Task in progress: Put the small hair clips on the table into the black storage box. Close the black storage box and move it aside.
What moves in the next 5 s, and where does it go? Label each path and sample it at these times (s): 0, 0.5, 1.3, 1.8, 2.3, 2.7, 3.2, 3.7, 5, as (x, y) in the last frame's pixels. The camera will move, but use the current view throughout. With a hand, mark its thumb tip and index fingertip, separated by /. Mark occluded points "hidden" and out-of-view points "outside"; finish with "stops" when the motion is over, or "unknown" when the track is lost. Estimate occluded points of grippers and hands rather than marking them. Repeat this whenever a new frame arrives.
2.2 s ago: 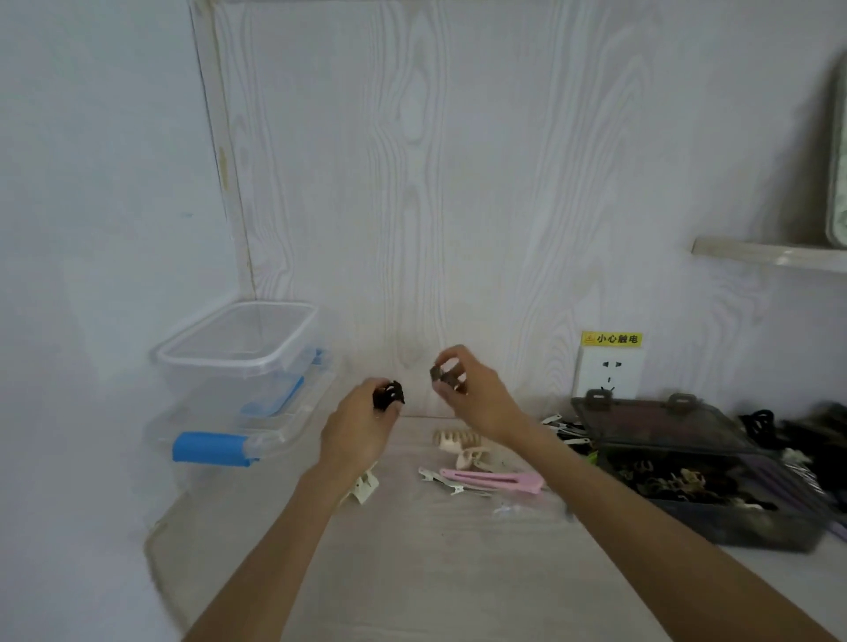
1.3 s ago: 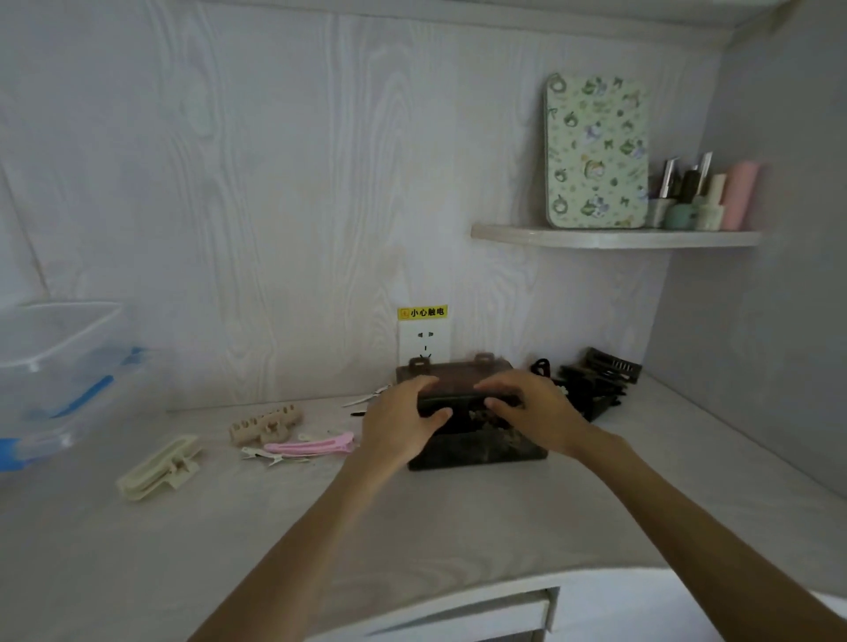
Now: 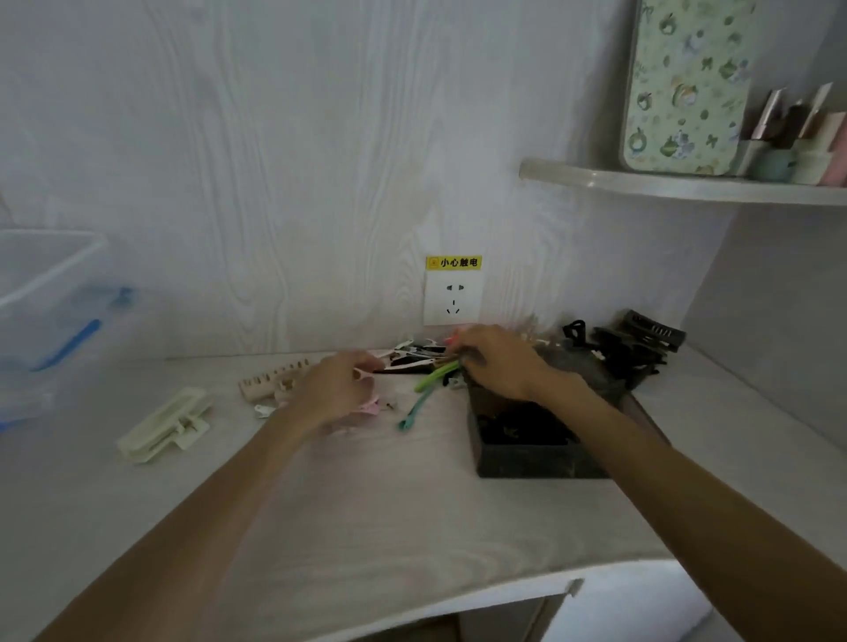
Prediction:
long red hair clip: hidden (460, 308) (460, 308) (460, 308) (460, 308) (433, 332) (381, 352) stops
left hand: (366, 383)/(388, 372) (356, 387)/(365, 374) (339, 371)/(364, 359) (387, 332)/(423, 321) (351, 366)/(371, 382) (338, 346)/(365, 351) (363, 343)/(377, 339) (471, 360)/(490, 354) (530, 359)/(525, 351)
right hand: (464, 356)/(447, 353) (500, 389)/(484, 346) (460, 378)/(447, 340) (497, 347)/(483, 356) (480, 350)/(463, 348) (437, 342)/(432, 338) (449, 353)/(435, 348) (532, 355)/(522, 355) (639, 315)/(631, 316)

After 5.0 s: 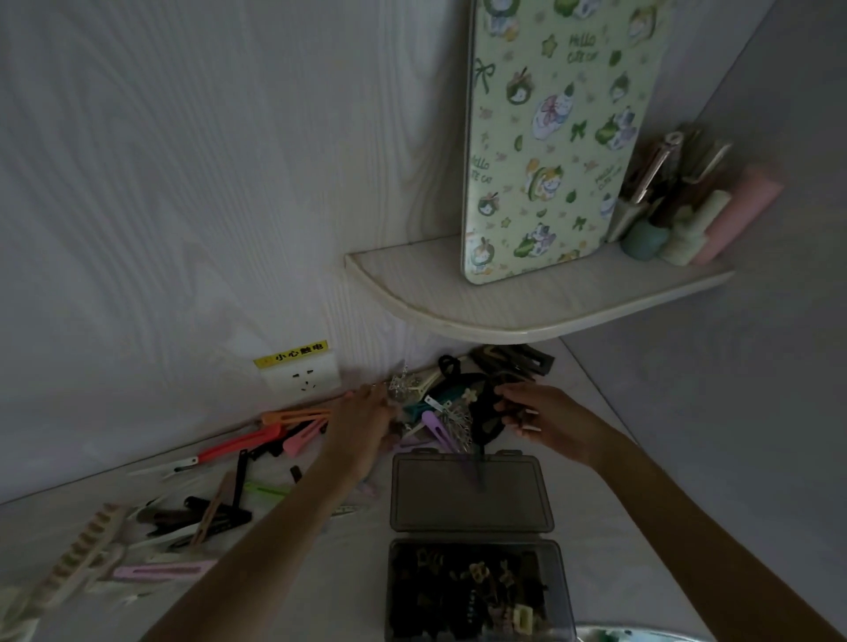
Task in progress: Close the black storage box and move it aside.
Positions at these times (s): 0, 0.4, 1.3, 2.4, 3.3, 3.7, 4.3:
black storage box: (474, 545) (474, 545) (474, 545) (474, 545) (481, 552) (584, 531) (568, 445)
small cream flower clip: hidden hidden hidden (567, 375) (479, 564) (479, 564) hidden
left hand: (399, 429)/(398, 409) (414, 466)/(409, 448) (423, 404)/(449, 384) (443, 401)/(455, 396) (402, 559)/(399, 548) (492, 527)/(494, 495) (495, 448)/(497, 424)
right hand: (501, 392)/(494, 394) (525, 445)/(508, 441) (494, 395)/(476, 380) (561, 379)/(559, 373) (548, 550)/(536, 499) (652, 545)/(634, 505) (628, 465)/(610, 438)

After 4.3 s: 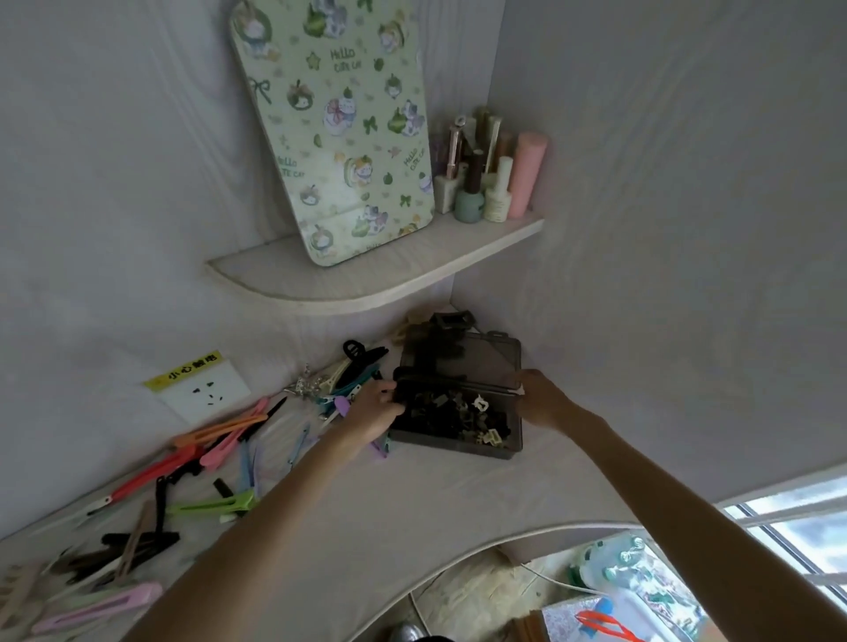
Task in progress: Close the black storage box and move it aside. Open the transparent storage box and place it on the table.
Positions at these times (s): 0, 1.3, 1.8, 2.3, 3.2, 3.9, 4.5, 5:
black storage box: (458, 393) hidden (338, 513) stops
left hand: (399, 413)/(401, 393) outside outside outside outside outside outside outside
right hand: (513, 398)/(498, 380) outside outside outside outside outside outside outside

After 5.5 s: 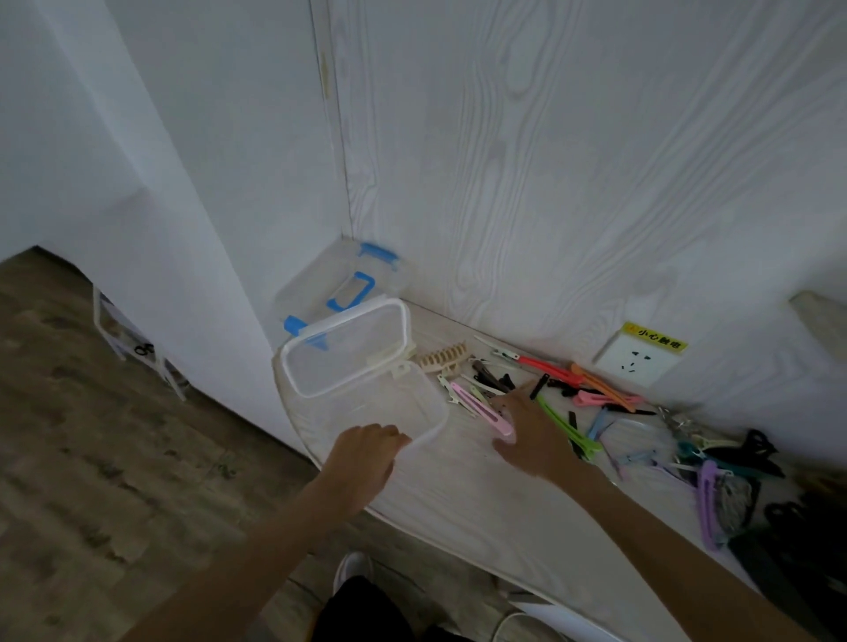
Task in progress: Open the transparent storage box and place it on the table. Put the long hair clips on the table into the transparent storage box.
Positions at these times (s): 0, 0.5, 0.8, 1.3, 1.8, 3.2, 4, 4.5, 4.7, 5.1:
transparent box with white-rimmed lid: (364, 384) (381, 372) (381, 372) (381, 372) (381, 372) (381, 372) (422, 377) (441, 345) (445, 339) (439, 338)
long pink hair clip: (484, 412) (496, 430) (513, 446) (561, 372) (398, 412) (457, 387) stops
slim cream hair clip: hidden hidden (487, 387) (499, 391) (374, 419) hidden hidden hidden hidden hidden
gold patterned hair clip: hidden hidden hidden hidden hidden (500, 376) (428, 392) (428, 392) (428, 392) hidden
left hand: (401, 448)/(415, 427) (463, 420)/(476, 404) (478, 405)/(480, 398) (492, 408)/(485, 411) (361, 402)/(367, 382) (415, 401)/(409, 394) (395, 396)/(391, 380) (424, 344)/(420, 301) (432, 318)/(434, 296) (501, 359)/(504, 358)
right hand: (492, 435)/(492, 394) (511, 465)/(509, 436) (534, 481)/(540, 465) (567, 390)/(561, 386) (435, 388)/(426, 377) (498, 375)/(497, 368) (452, 381)/(447, 376) (515, 367)/(512, 347) (492, 375)/(508, 345) (499, 365)/(505, 363)

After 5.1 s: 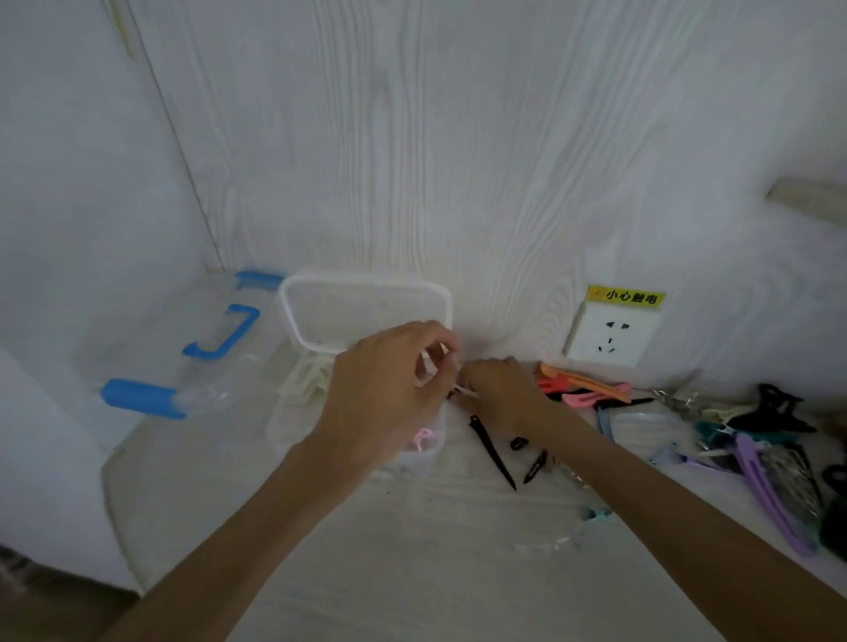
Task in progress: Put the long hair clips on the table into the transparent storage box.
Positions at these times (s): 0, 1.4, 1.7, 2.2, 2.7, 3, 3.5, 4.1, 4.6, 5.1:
transparent box with white-rimmed lid: (360, 364) (360, 364) (371, 376) (421, 373) (442, 380) stops
long red hair clip: (553, 384) (553, 384) (553, 384) (553, 384) (553, 384) (553, 384) (557, 400) (599, 414) (687, 351) (442, 384)
long white hair clip: hidden (428, 528) (428, 528) (428, 528) (444, 507) (446, 407) (419, 402) (419, 402) (419, 402) hidden
long black hair clip: (492, 451) (492, 451) (492, 451) (492, 451) (492, 451) (492, 451) (492, 451) (492, 451) (492, 451) (530, 459)
slim black hair clip: hidden hidden hidden hidden hidden hidden hidden (566, 462) (574, 388) (419, 390)
long brown hair clip: hidden (400, 377) (378, 451) hidden hidden hidden hidden hidden hidden hidden
left hand: (456, 352)/(460, 352) (350, 425)/(350, 414) (327, 422)/(292, 401) (366, 420)/(333, 388) (457, 505)/(441, 486) (432, 417)/(431, 412) (545, 456)/(527, 443) (518, 468)/(540, 448) (548, 447)/(571, 429) (383, 372)/(399, 340)
right hand: (455, 386)/(461, 385) (409, 384)/(405, 363) (453, 403)/(463, 387) (540, 372)/(535, 363) (523, 452)/(541, 420) (524, 477)/(546, 421) (554, 451)/(555, 425) (576, 425)/(589, 460) (650, 381)/(635, 369) (487, 387)/(461, 360)

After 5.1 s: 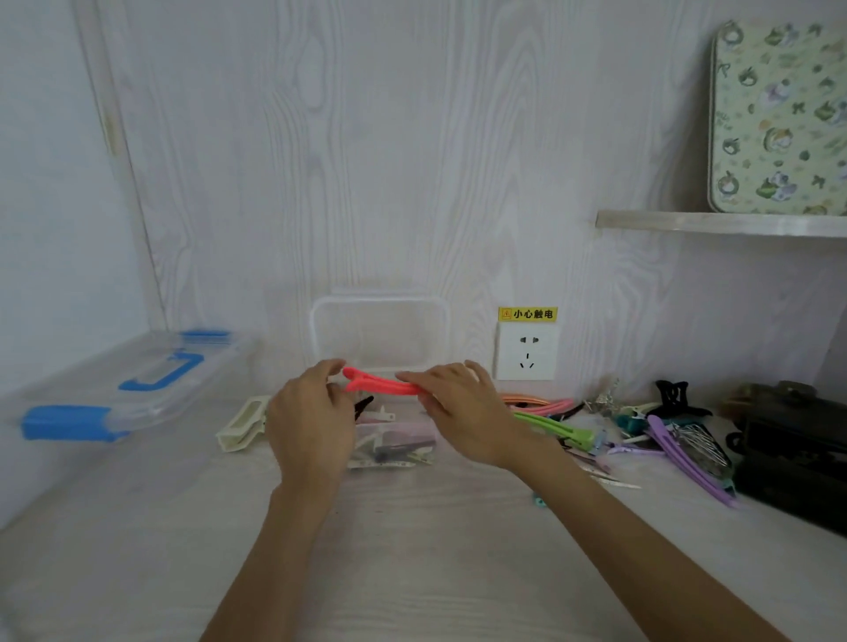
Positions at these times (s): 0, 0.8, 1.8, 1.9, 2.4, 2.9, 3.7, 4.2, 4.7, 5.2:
long red hair clip: (381, 384) (387, 442) stops
long green hair clip: (556, 428) (537, 420) (416, 396) (427, 401) (418, 407) (418, 407) (418, 407) hidden hidden hidden
long teal hair clip: (540, 500) (540, 500) (540, 500) (540, 500) (576, 498) (546, 425) hidden hidden hidden hidden
long black hair clip: (498, 482) (543, 468) hidden hidden hidden hidden hidden hidden hidden hidden
white spotted hair clip: (560, 470) (560, 470) (560, 470) (560, 470) (549, 484) (518, 417) hidden hidden hidden hidden
left hand: (325, 383)/(339, 356) (509, 455)/(523, 444) (341, 362)/(347, 350) (373, 342)/(376, 334) (556, 498)/(550, 470) (513, 427)/(523, 409) (323, 380)/(323, 385) (372, 350)/(373, 338) (549, 454)/(563, 426) (521, 456)/(529, 427)
right hand: (423, 388)/(399, 372) (544, 437)/(529, 413) (432, 395)/(412, 373) (457, 389)/(438, 368) (565, 470)/(545, 430) (547, 426)/(541, 420) (424, 388)/(415, 395) (458, 386)/(437, 380) (614, 436)/(574, 404) (560, 434)/(554, 441)

